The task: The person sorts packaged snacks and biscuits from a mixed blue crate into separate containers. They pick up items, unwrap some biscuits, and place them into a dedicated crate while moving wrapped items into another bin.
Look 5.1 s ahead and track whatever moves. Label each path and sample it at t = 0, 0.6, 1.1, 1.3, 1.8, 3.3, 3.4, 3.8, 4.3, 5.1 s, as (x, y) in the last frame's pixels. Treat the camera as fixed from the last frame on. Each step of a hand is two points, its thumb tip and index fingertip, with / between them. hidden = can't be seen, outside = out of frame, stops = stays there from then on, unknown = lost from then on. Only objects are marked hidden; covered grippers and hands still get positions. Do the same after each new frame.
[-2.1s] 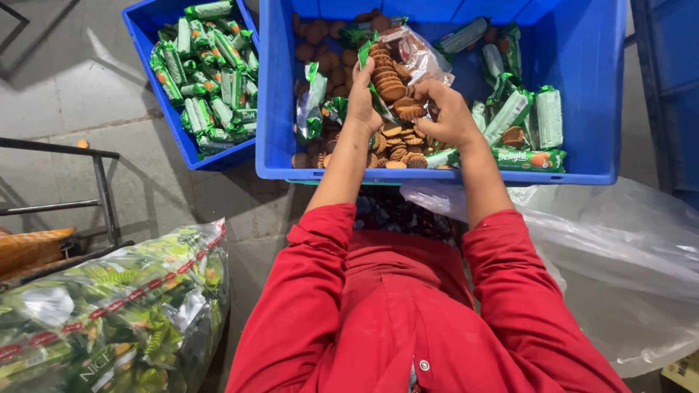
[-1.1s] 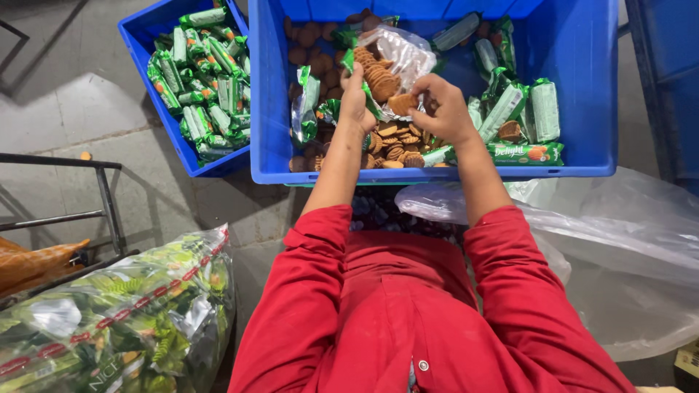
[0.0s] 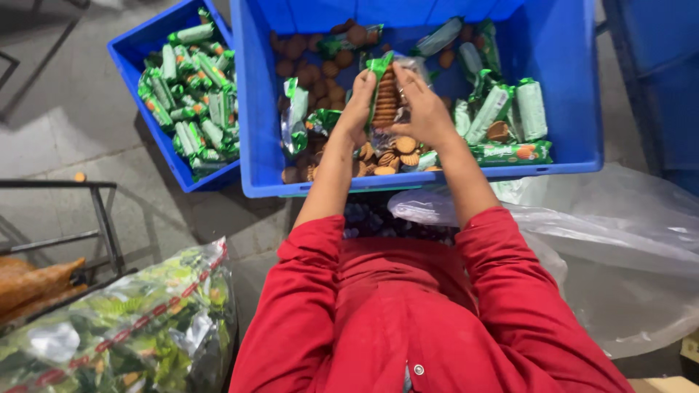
stack of round brown biscuits: (386, 100) (401, 94) outside outside outside outside outside outside hidden hidden
torn green and silver wrapper: (395, 93) (412, 79) (398, 99) (402, 97) (413, 87) (413, 87) (413, 87) (413, 87) (377, 113) (304, 113)
empty green and silver wrapper: hidden hidden (404, 79) (404, 79) (404, 79) (404, 79) (404, 79) (404, 79) (404, 79) (369, 88)
left hand: (370, 73)/(377, 72) (365, 68)/(370, 67) (373, 93)/(355, 79) (375, 104)/(360, 83) (366, 114)/(359, 99) (362, 117)/(356, 107) (361, 118)/(354, 107) (361, 116)/(355, 107) (374, 125)/(346, 100) (304, 138)/(268, 106)
right hand: (383, 131)/(396, 64) (399, 116)/(417, 60) (661, 40)/outside outside outside outside outside (695, 222)/outside unknown

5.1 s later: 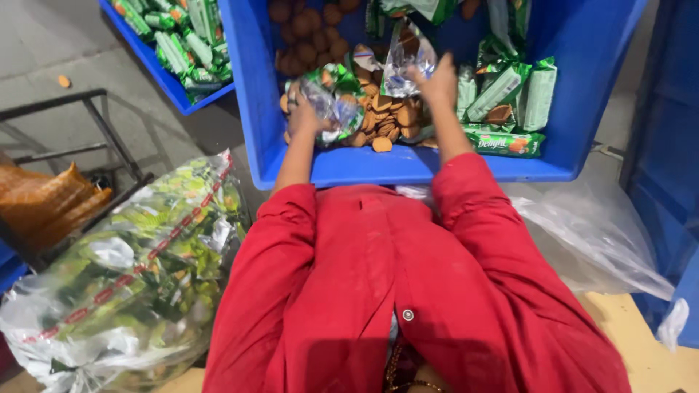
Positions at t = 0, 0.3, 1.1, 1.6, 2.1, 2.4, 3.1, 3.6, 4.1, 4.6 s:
torn green and silver wrapper: (333, 104) (338, 105) (402, 94) (347, 27) (361, 60) (339, 97) (396, 81) (532, 213) (526, 270) (527, 232)
empty green and silver wrapper: (407, 60) (402, 48) (462, 56) (477, 37) (467, 75) (402, 70) hidden hidden hidden hidden
clear plastic bag: (579, 235) (579, 235) (579, 235) (579, 235) (579, 235) (579, 235) (579, 235) (579, 235) (579, 235) (583, 217)
left hand: (332, 125)/(290, 86) (318, 118)/(310, 103) (374, 93)/(379, 78) (362, 34)/(370, 26) (343, 53)/(335, 16) (352, 59)/(351, 39) (383, 96)/(383, 67) (496, 219)/(548, 211) (505, 187)/(544, 190) (567, 207)/(589, 188)
right hand: (409, 78)/(443, 63) (424, 65)/(438, 44) (474, 91)/(474, 76) (476, 81)/(488, 64) (467, 113)/(478, 97) (415, 119)/(432, 93) (387, 118)/(424, 71) (485, 184)/(500, 172) (519, 247)/(524, 243) (499, 239)/(507, 236)

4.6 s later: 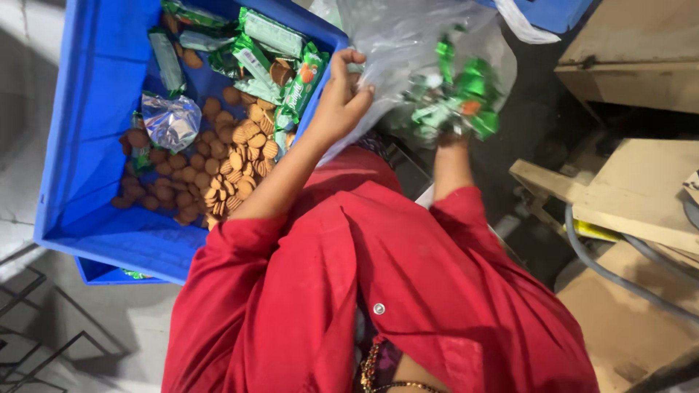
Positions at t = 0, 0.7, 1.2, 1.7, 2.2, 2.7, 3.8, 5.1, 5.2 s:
torn green and silver wrapper: (453, 96) (440, 146) hidden hidden hidden hidden hidden hidden hidden
clear plastic bag: (421, 60) (460, 60) (442, 65) stops
green biscuit packet: (260, 90) (260, 90) (225, 69) (146, 255) (170, 270) (171, 296) (162, 249) (141, 208) (141, 208)
green biscuit packet: (167, 62) (167, 62) (167, 62) (167, 62) (167, 62) (167, 62) (167, 62) (189, 45) (206, 44)
left hand: (370, 91)/(359, 59) (280, 69)/(265, 70) (260, 52)/(240, 50) (148, 195)/(148, 157) (176, 197)/(179, 173) (196, 204)/(175, 182) (164, 211)/(158, 196) (216, 205)/(201, 204) (212, 205)/(203, 203)
right hand: (445, 126)/(450, 115) (432, 121)/(429, 111) (407, 67)/(394, 49) (203, 180)/(155, 186) (196, 202)/(169, 206) (201, 225)/(191, 231) (180, 214)/(179, 206) (170, 77)/(157, 70) (186, 83)/(185, 80)

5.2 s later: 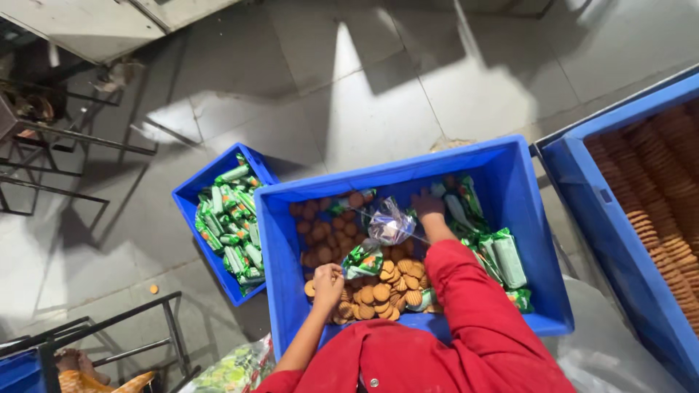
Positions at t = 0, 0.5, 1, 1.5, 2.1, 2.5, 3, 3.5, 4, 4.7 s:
green biscuit packet: (435, 192) (384, 248) (369, 286) (360, 302) (358, 293) (362, 279) (396, 300) (358, 305) (376, 299) (386, 282)
left hand: (342, 271)/(339, 263) (378, 236)/(386, 225) (370, 274)/(376, 260) (372, 273)/(372, 260) (357, 259)/(351, 248) (369, 275)/(361, 252) (380, 263)/(395, 265) (363, 266)/(367, 256) (382, 265)/(375, 251) (383, 260)/(376, 247)
right hand: (411, 201)/(410, 196) (389, 239)/(400, 233) (387, 295)/(390, 292) (373, 304)/(374, 304) (367, 289)/(368, 289) (378, 305)/(378, 276) (411, 296)/(411, 279) (370, 302)/(367, 297) (383, 285)/(383, 287) (387, 274)/(393, 267)

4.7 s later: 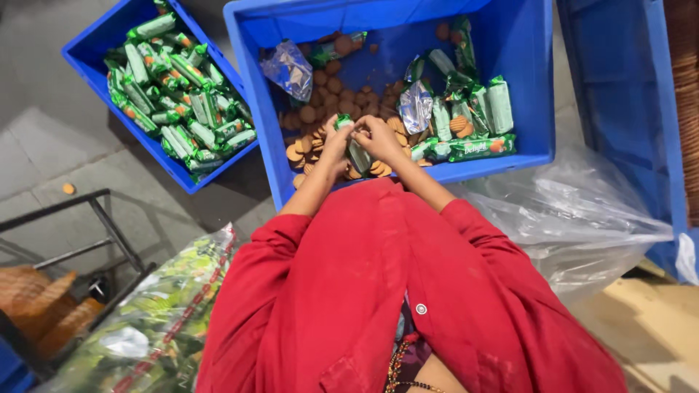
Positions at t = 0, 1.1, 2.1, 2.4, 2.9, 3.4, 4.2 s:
green biscuit packet: (353, 144) (351, 143) (315, 117) (315, 119) stops
green biscuit packet: (336, 48) (336, 48) (351, 67) (377, 105) (374, 111) (374, 117) (389, 132)
left hand: (348, 123)/(340, 114) (356, 120)/(343, 112) (307, 119)/(298, 95) (335, 135)/(333, 120) (360, 109)/(368, 92) (363, 100)/(367, 87) (384, 108)/(378, 97)
right hand: (355, 132)/(360, 126) (365, 121)/(363, 122) (366, 91)/(369, 71) (382, 124)/(387, 111) (384, 127)/(375, 131) (397, 118)/(401, 111) (404, 117)/(406, 115)

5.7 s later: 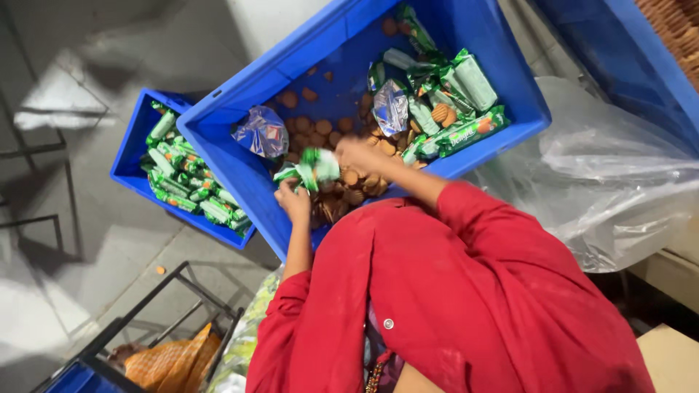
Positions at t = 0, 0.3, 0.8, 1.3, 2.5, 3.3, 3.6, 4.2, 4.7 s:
green biscuit packet: (317, 168) (326, 103) (326, 103) (326, 103) (326, 103) (326, 103) (326, 103) hidden hidden
green biscuit packet: (400, 60) (404, 68) (336, 152) (327, 155) (342, 174) (354, 188) (357, 190) (358, 191) (356, 197)
left hand: (302, 188)/(295, 178) (306, 185)/(298, 178) (327, 170)/(322, 150) (325, 165)/(325, 145) (339, 167)/(329, 160) (344, 176)/(342, 174) (347, 179)/(343, 177) (345, 181)/(342, 183) (342, 186)/(341, 180)
right hand: (341, 159)/(342, 155) (411, 76)/(414, 76) (342, 155)/(345, 148) (335, 166)/(334, 157) (344, 174)/(350, 170) (351, 186)/(354, 177) (352, 184)/(357, 179) (347, 171)/(350, 171) (345, 183)/(351, 177)

